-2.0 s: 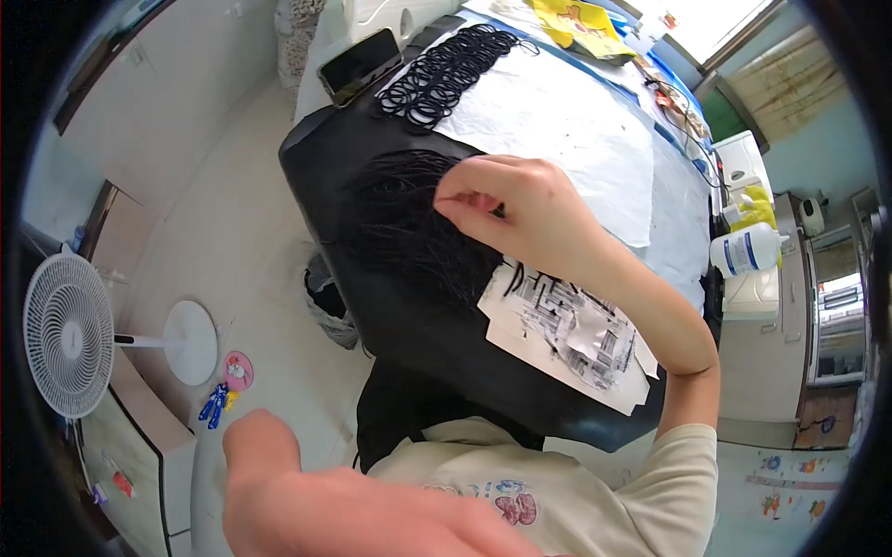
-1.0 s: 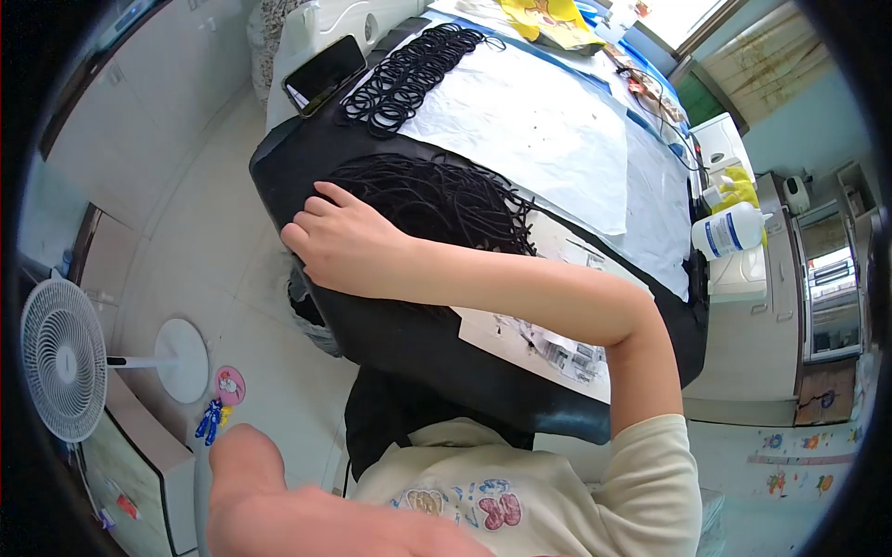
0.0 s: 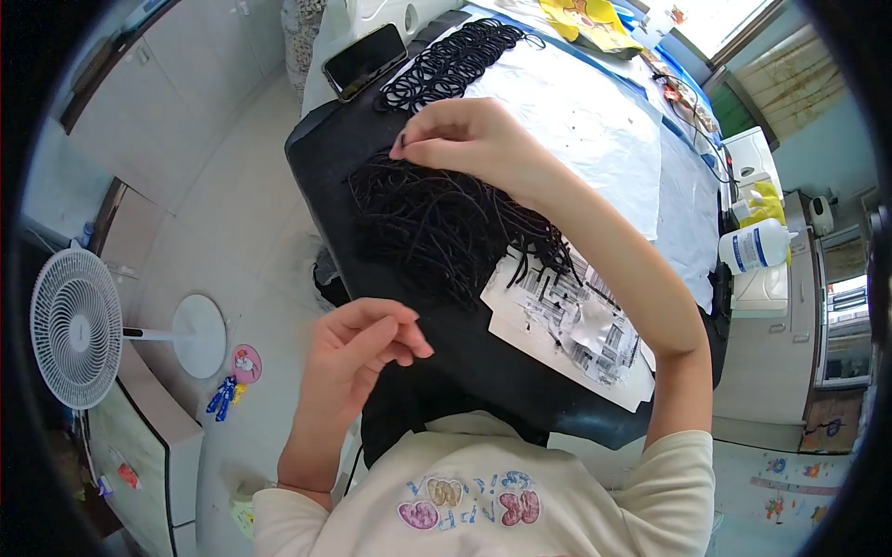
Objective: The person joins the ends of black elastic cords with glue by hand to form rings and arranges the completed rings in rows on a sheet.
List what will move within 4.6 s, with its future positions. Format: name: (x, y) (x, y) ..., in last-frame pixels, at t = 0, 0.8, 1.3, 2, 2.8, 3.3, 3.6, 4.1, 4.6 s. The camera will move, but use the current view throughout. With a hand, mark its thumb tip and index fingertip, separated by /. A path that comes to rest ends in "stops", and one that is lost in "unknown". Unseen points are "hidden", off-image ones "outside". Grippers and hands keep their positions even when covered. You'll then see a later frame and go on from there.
black elastic cord: (403, 142) (578, 370) (599, 355) (591, 352) stops
left hand: (389, 326)/(411, 317) (551, 348)/(562, 316) (568, 358)/(575, 348) stops
right hand: (411, 156)/(406, 153) (608, 374)/(610, 356) (614, 354)/(615, 342) (608, 351)/(611, 341) (615, 346)/(617, 333) (614, 353)/(615, 341) (609, 351)/(613, 340) (606, 348)/(611, 336) (603, 347)/(607, 336)

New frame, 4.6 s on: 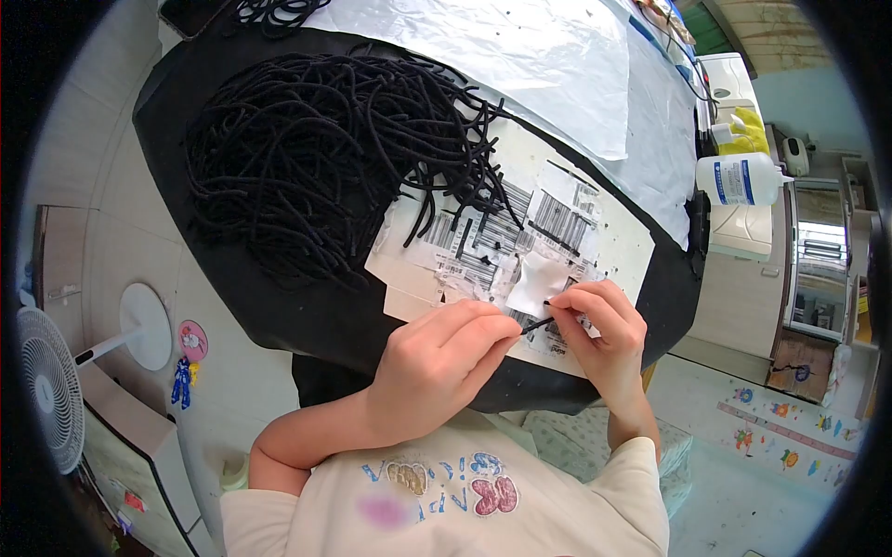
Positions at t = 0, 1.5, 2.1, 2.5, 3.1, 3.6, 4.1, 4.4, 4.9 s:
black elastic cord: (537, 324) (539, 363) (537, 362) (535, 362) (558, 372) (534, 415) outside outside outside
left hand: (505, 335)/(511, 327) (506, 351)/(513, 335) (504, 349)/(513, 335) (503, 347)/(515, 335) (524, 373)/(529, 359) (522, 391)/(538, 372) (294, 267)/(304, 254) (249, 252)/(247, 234) (250, 248)/(260, 222)
right hand: (558, 312)/(563, 301) (544, 343)/(541, 327) (543, 346)/(538, 326) (544, 346)/(534, 332) (563, 373)/(569, 353) (530, 389)/(518, 370) outside outside outside

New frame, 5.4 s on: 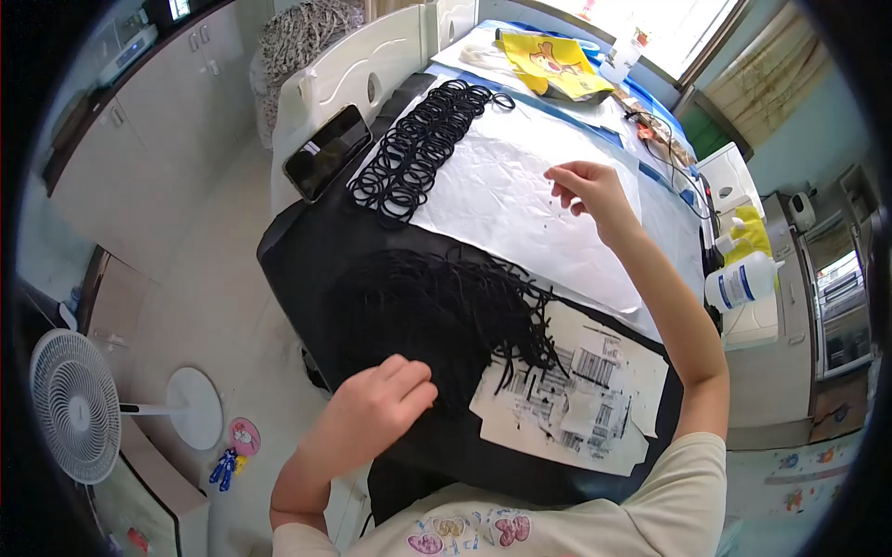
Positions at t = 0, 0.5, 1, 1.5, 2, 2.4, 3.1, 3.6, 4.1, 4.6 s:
black elastic cord: hidden (570, 415) (599, 444) (587, 440) (587, 447) (590, 440) (583, 438) (581, 439) (584, 452) (583, 457)
left hand: (423, 404)/(425, 396) (553, 419)/(565, 393) (565, 445)/(575, 436) (569, 447)/(572, 437) (564, 443)/(569, 431) (564, 442)/(568, 432) (565, 445)/(567, 436) (562, 446)/(564, 440) stops
right hand: (552, 172)/(549, 180) (569, 442)/(566, 385) (627, 422)/(617, 407) (598, 428)/(598, 417) (605, 430)/(599, 424) (609, 427)/(607, 422) (594, 428)/(598, 420) (592, 429)/(596, 420) (593, 438)/(597, 431) (588, 445)/(583, 438)

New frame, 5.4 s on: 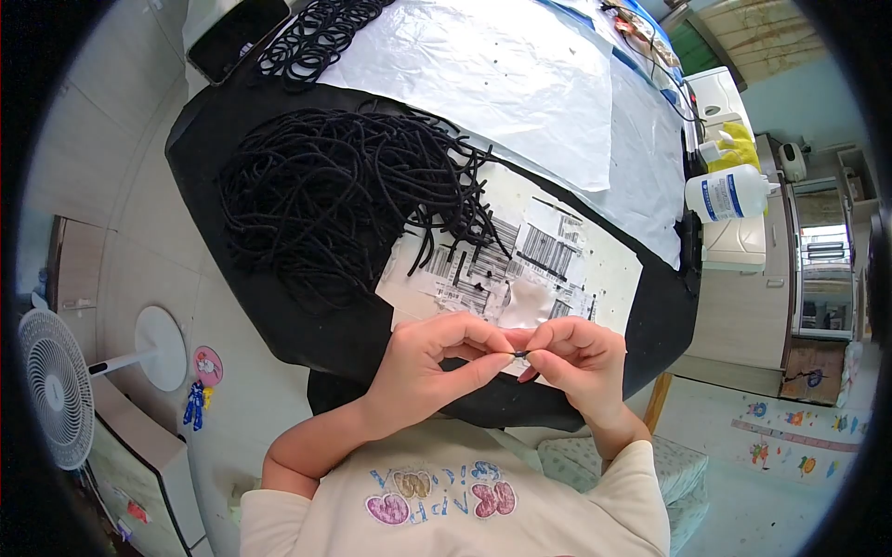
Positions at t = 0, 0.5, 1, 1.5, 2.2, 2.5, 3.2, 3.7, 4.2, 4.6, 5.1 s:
black elastic cord: (530, 373) (527, 373) (530, 378) (533, 392) (466, 37) outside outside stops
left hand: (497, 360)/(502, 349) (496, 357)/(502, 347) (498, 362)/(505, 352) (501, 379)/(503, 369) (374, 245)/(372, 204) (379, 238)/(379, 195) (385, 247)/(384, 212) (384, 251)/(379, 228) stops
right hand: (535, 356)/(526, 344) (532, 357)/(523, 342) (533, 361)/(523, 349) (548, 369)/(549, 356) (486, 33)/(488, 42) outside outside outside outside outside outside

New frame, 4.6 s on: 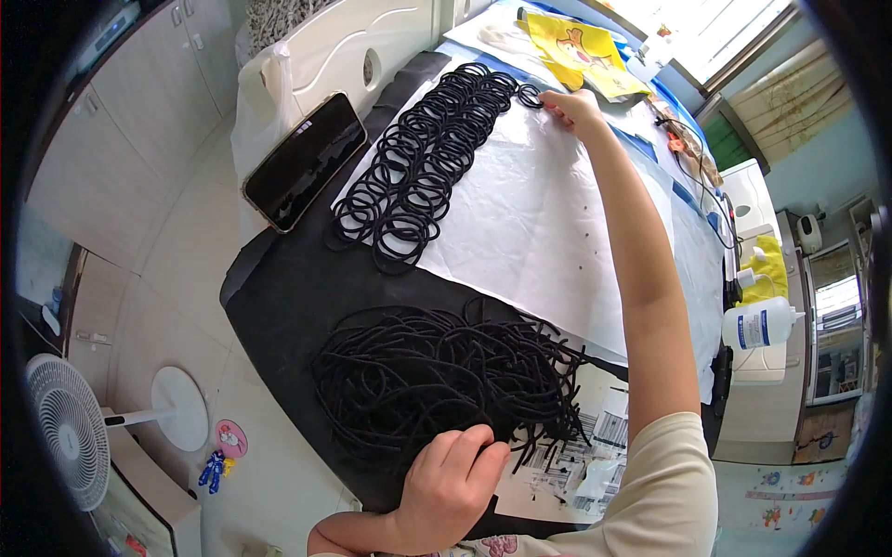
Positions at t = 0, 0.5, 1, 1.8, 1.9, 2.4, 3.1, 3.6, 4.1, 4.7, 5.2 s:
black elastic cord: hidden hidden hidden hidden hidden hidden (626, 528) (609, 520) (600, 508) stops
left hand: (499, 463)/(500, 450) (499, 462)/(500, 451) (503, 463)/(504, 451) (504, 463)/(505, 451) (504, 463)/(505, 451) (504, 465)/(506, 463) (571, 556)/(581, 551) (585, 525)/(589, 519) (582, 519)/(587, 515) stops
right hand: (540, 98)/(550, 107) (541, 100)/(557, 107) (541, 90)/(558, 102) (538, 90)/(548, 97) (540, 88)/(550, 97) (584, 143)/(583, 158) (638, 524)/(644, 516) (629, 504)/(631, 491) (611, 493)/(615, 485) stops

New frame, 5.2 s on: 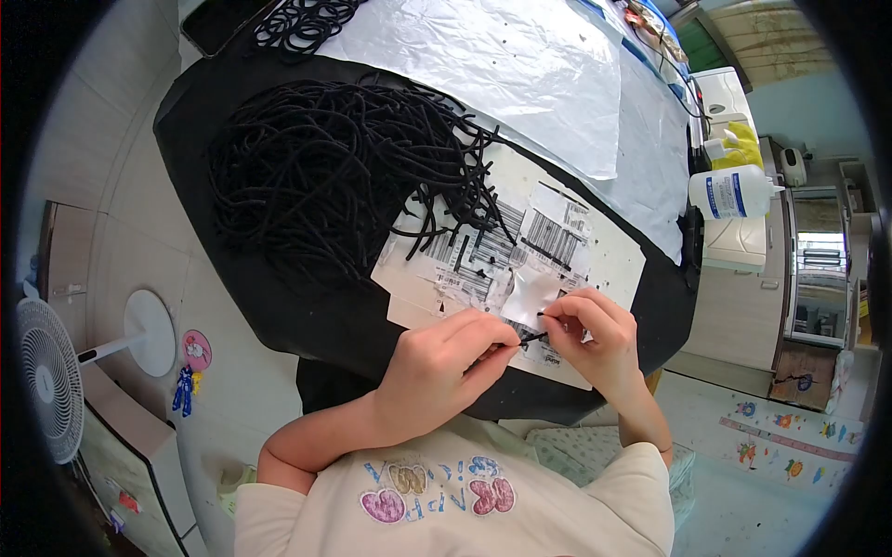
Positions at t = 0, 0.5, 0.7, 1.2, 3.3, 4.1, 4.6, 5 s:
black elastic cord: (534, 337) (536, 357) (539, 362) (534, 339) (534, 367) (531, 374) (535, 379) (525, 388)
left hand: (507, 348)/(507, 340) (503, 350)/(508, 337) (505, 351)/(508, 339) (508, 349)/(507, 343) (502, 353)/(506, 340) (499, 351)/(505, 342) (501, 354)/(506, 345) (509, 384)/(507, 378)
right hand: (550, 322)/(557, 313) (556, 334)/(558, 323) (557, 338)/(556, 328) (553, 321)/(557, 313) (540, 344)/(530, 335) (537, 350)/(528, 339) (538, 351)/(531, 341) (534, 362)/(527, 341)

